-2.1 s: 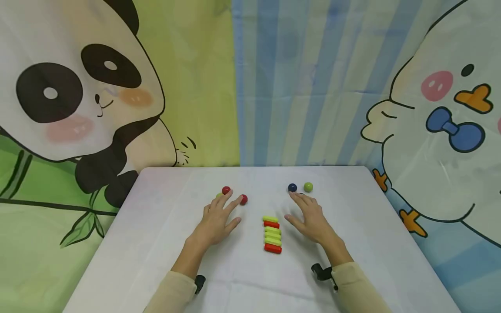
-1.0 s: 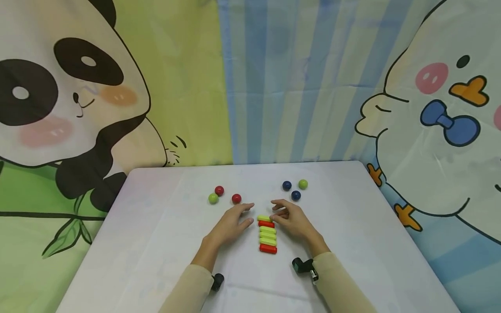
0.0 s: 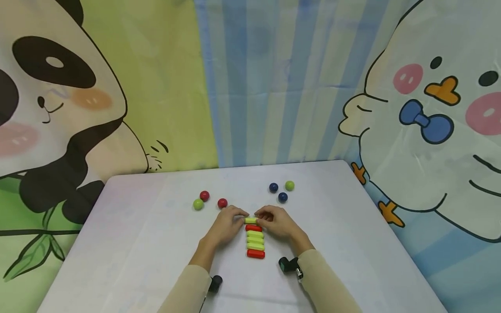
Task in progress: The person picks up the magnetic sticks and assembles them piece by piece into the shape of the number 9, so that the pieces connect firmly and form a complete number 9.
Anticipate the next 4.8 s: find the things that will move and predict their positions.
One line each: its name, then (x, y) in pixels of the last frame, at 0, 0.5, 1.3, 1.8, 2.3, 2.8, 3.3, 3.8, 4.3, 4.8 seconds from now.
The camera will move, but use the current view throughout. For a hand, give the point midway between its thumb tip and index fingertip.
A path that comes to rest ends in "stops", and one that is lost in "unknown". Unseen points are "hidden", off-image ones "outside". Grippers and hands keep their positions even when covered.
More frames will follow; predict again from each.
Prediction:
yellow-green magnetic stick: (252, 221) (250, 214) (248, 210) stops
dark blue magnetic ball: (283, 197) (283, 197) (283, 197) (283, 197) (283, 197) (283, 197) (282, 201) (268, 206) (260, 208) (263, 206)
right hand: (254, 219) (252, 215) (251, 209) (250, 209) (260, 199) (277, 199) (278, 203) (265, 207) (258, 209) (260, 206)

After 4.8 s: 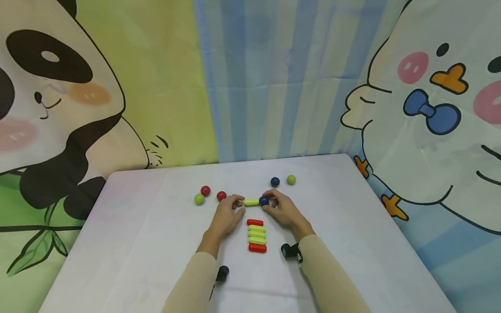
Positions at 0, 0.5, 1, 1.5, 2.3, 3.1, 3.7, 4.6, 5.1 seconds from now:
red magnetic ball: (222, 196) (222, 196) (224, 198) (229, 201) (238, 202) (237, 200) stops
left hand: (243, 204) (230, 191) (224, 198) (229, 201) (238, 203) (238, 201) (239, 201) (234, 206) (248, 212)

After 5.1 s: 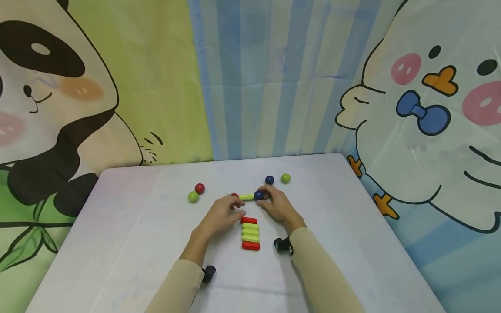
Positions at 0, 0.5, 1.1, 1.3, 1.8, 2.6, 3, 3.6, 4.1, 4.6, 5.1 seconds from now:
red magnetic stick: (249, 220) (249, 220) (249, 220) (251, 221) (254, 219) (243, 206) (238, 207) stops
left hand: (242, 210) (247, 215) (249, 218) (252, 220) (254, 220) (242, 205) (234, 200) stops

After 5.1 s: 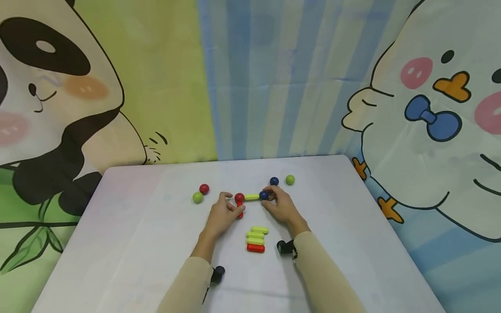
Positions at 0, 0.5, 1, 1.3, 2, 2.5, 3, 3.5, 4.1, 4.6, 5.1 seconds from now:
red magnetic ball: (204, 189) (204, 189) (204, 189) (204, 189) (204, 189) (205, 189) (216, 193) (229, 212) (238, 219) stops
left hand: (236, 202) (234, 199) (217, 187) (209, 188) (204, 187) (202, 189) (214, 194) (228, 213) (234, 219) stops
right hand: (261, 197) (262, 196) (254, 196) (245, 203) (239, 210) (238, 213) (237, 210) (238, 208) stops

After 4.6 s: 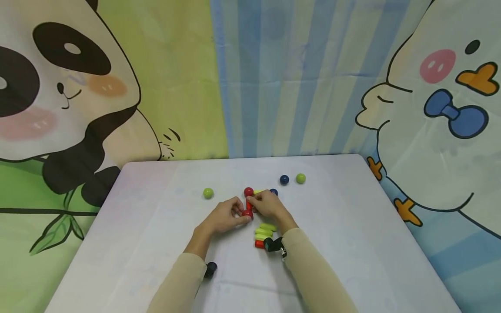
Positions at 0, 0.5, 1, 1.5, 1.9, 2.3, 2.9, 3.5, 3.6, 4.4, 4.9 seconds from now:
right hand: (248, 204) (248, 203) (247, 205) (252, 203) (267, 192) (268, 192) (270, 191) (273, 192) (272, 197) (268, 225) (268, 228)

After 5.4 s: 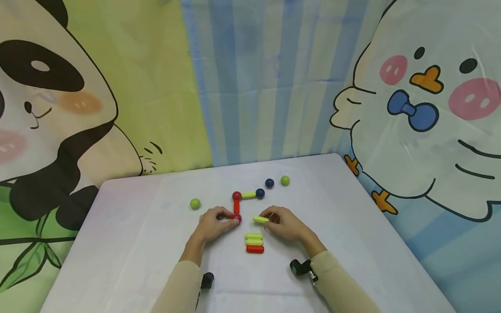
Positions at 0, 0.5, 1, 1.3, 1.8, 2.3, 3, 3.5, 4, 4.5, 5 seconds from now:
yellow-green magnetic stick: (261, 219) (260, 211) (257, 211) (255, 211) (251, 214) stops
yellow-green magnetic stick: (254, 236) (254, 236) (254, 236) (254, 236) (254, 236) (254, 236) (254, 236) (254, 236) (254, 236) (257, 235) (265, 233)
left hand: (233, 220) (233, 219) (234, 219) (233, 219) (233, 218) (234, 218) (243, 216) stops
right hand: (260, 223) (259, 214) (257, 211) (255, 213) (251, 214) (250, 216) (253, 216) (253, 215) (252, 231) (256, 234) (263, 234)

